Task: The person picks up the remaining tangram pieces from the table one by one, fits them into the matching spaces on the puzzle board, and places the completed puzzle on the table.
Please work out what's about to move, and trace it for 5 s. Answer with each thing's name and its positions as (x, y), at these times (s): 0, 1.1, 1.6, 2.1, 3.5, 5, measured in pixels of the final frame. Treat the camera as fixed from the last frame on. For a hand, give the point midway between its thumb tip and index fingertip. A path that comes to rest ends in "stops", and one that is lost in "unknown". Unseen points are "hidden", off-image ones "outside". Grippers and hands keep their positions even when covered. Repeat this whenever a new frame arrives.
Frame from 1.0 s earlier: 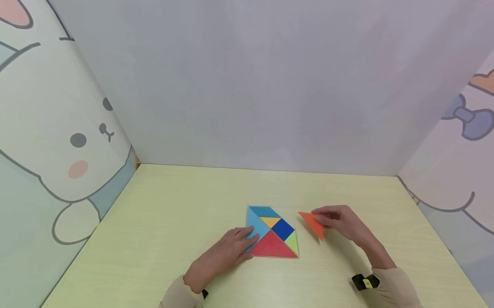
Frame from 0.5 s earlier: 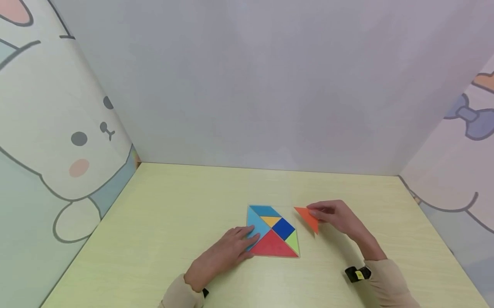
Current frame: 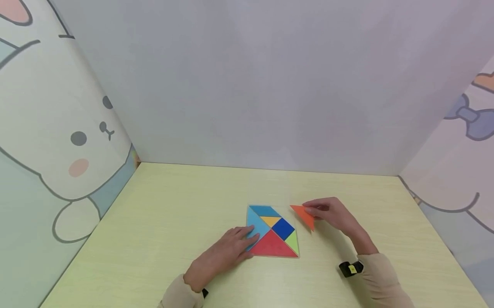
orange triangular tangram piece: (306, 216) (295, 213) (291, 213) (288, 213) (287, 214) hidden
right hand: (308, 211) (296, 208) (292, 209) (287, 209) (288, 213) unknown

